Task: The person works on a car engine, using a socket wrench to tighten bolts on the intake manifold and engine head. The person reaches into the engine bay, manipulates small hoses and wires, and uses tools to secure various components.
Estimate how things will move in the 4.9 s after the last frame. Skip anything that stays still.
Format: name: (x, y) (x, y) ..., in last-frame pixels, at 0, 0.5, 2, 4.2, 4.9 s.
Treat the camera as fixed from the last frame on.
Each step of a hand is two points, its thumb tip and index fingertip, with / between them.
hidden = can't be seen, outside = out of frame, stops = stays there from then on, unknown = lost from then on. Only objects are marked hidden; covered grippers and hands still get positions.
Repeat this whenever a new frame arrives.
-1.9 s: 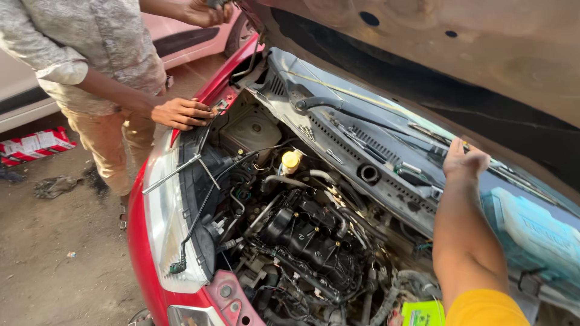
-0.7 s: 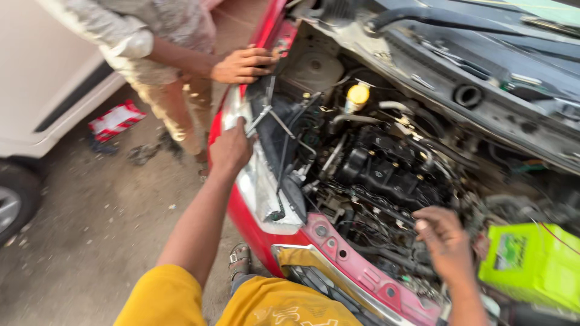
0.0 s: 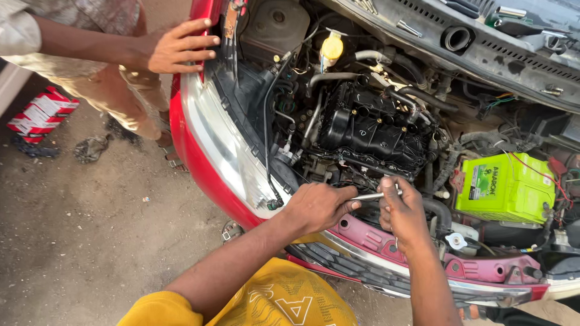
metal T-handle socket wrench: (379, 196) (357, 141) (334, 127) (373, 151) (336, 130)
left hand: (358, 207)/(348, 200) (336, 201)/(326, 193) (350, 128)/(331, 119) (369, 157)/(363, 151) (341, 149)/(344, 145)
right hand: (383, 182)/(381, 192) (361, 129)/(362, 138) (341, 133)/(347, 132) (357, 163)/(354, 153) (343, 137)/(340, 134)

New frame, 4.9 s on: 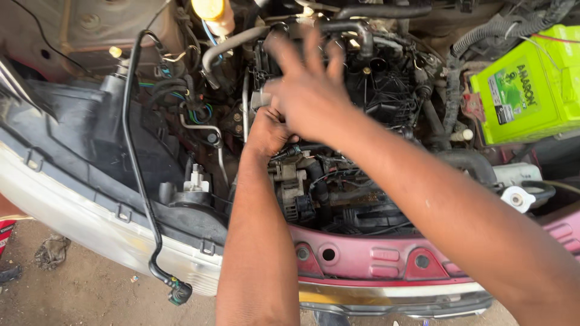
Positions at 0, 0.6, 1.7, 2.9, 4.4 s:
metal T-handle socket wrench: (270, 101) (268, 95) (272, 97) (285, 84) (301, 98)
left hand: (302, 124)/(304, 116) (301, 119)/(302, 113) (311, 128)/(309, 116) (305, 106)/(307, 98) (308, 109)/(310, 102)
right hand: (282, 109)/(279, 106) (279, 113)/(264, 102) (292, 110)/(284, 100) (285, 93)/(289, 83) (298, 112)/(302, 105)

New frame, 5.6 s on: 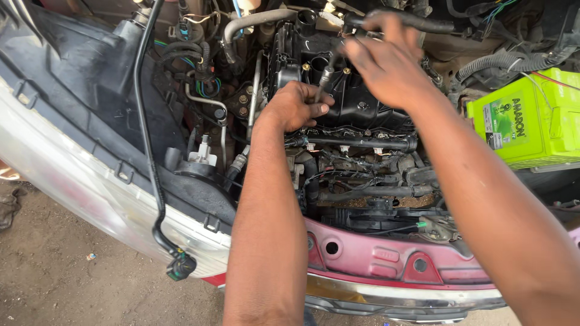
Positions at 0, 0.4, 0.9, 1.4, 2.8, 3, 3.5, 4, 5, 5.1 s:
metal T-handle socket wrench: (326, 77) (320, 79) (316, 79) (263, 32) (362, 74) (404, 94) (408, 95) (396, 92) (400, 98) (403, 99)
left hand: (328, 107)/(331, 101) (326, 111)/(328, 102) (322, 109)/(322, 98) (301, 47)/(300, 42) (378, 106)/(379, 91) (368, 106)/(365, 89) (370, 101)/(367, 63) (388, 102)/(386, 72) (414, 91)/(378, 96) (418, 95)/(381, 107)
right hand: (346, 49)/(341, 56) (351, 117)/(349, 113) (304, 137)/(315, 114) (303, 136)/(308, 127) (378, 86)/(385, 76) (403, 94)/(415, 94) (410, 99)/(420, 105) (399, 105)/(409, 105) (401, 98)/(398, 98) (398, 97)/(397, 100)

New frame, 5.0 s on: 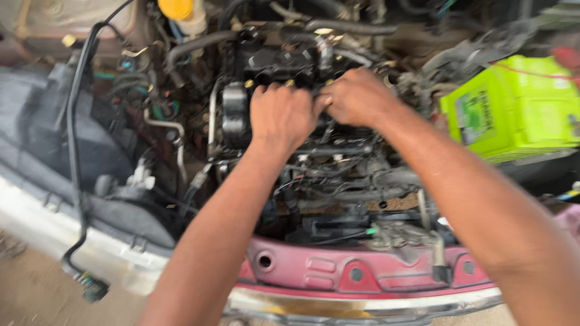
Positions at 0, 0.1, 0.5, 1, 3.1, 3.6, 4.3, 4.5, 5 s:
metal T-handle socket wrench: (324, 105) (326, 106) (331, 117) (338, 118) (324, 111) (337, 102) (351, 105) (350, 99) (337, 98)
left hand: (327, 99)/(300, 107) (331, 103)/(303, 117) (339, 118)/(337, 144) (339, 127)/(335, 120) (337, 121)/(338, 118) (342, 118)/(336, 121) (353, 119)/(347, 116) (352, 119)/(346, 117) (340, 117)/(337, 106)
right hand: (328, 104)/(327, 105) (326, 103)/(327, 106) (304, 115)/(323, 104) (326, 117)/(326, 102) (328, 105)/(332, 107) (344, 117)/(347, 120) (357, 100)/(360, 95) (353, 100)/(359, 91) (350, 106)/(341, 93)

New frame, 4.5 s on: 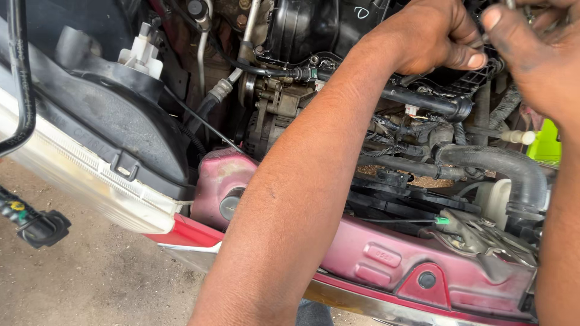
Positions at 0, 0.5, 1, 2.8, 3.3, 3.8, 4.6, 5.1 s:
metal T-handle socket wrench: (494, 27) (488, 17) (493, 19) hidden hidden (461, 58) (470, 45) (428, 55)
left hand: (484, 62)/(469, 58) (473, 53)/(466, 35) (460, 63)/(461, 49) unknown
right hand: (503, 29)/(512, 17) (519, 35)/(512, 7) (480, 28)/(488, 20) unknown

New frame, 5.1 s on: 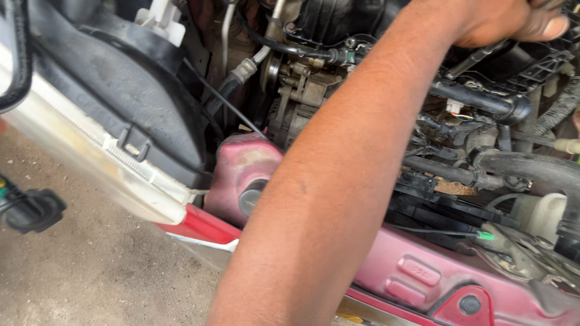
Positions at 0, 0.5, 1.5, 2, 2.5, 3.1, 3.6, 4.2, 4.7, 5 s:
metal T-handle socket wrench: (507, 38) outside (577, 2) outside outside outside outside outside outside outside
left hand: (564, 30)/(533, 27) (567, 27)/(528, 18) (543, 54)/(544, 37) (527, 44)/(525, 26) (525, 55)/(517, 38) (514, 65)/(507, 44) (556, 41)/(537, 41) (545, 39)/(530, 38) (535, 53)/(509, 47) (546, 59)/(528, 52)

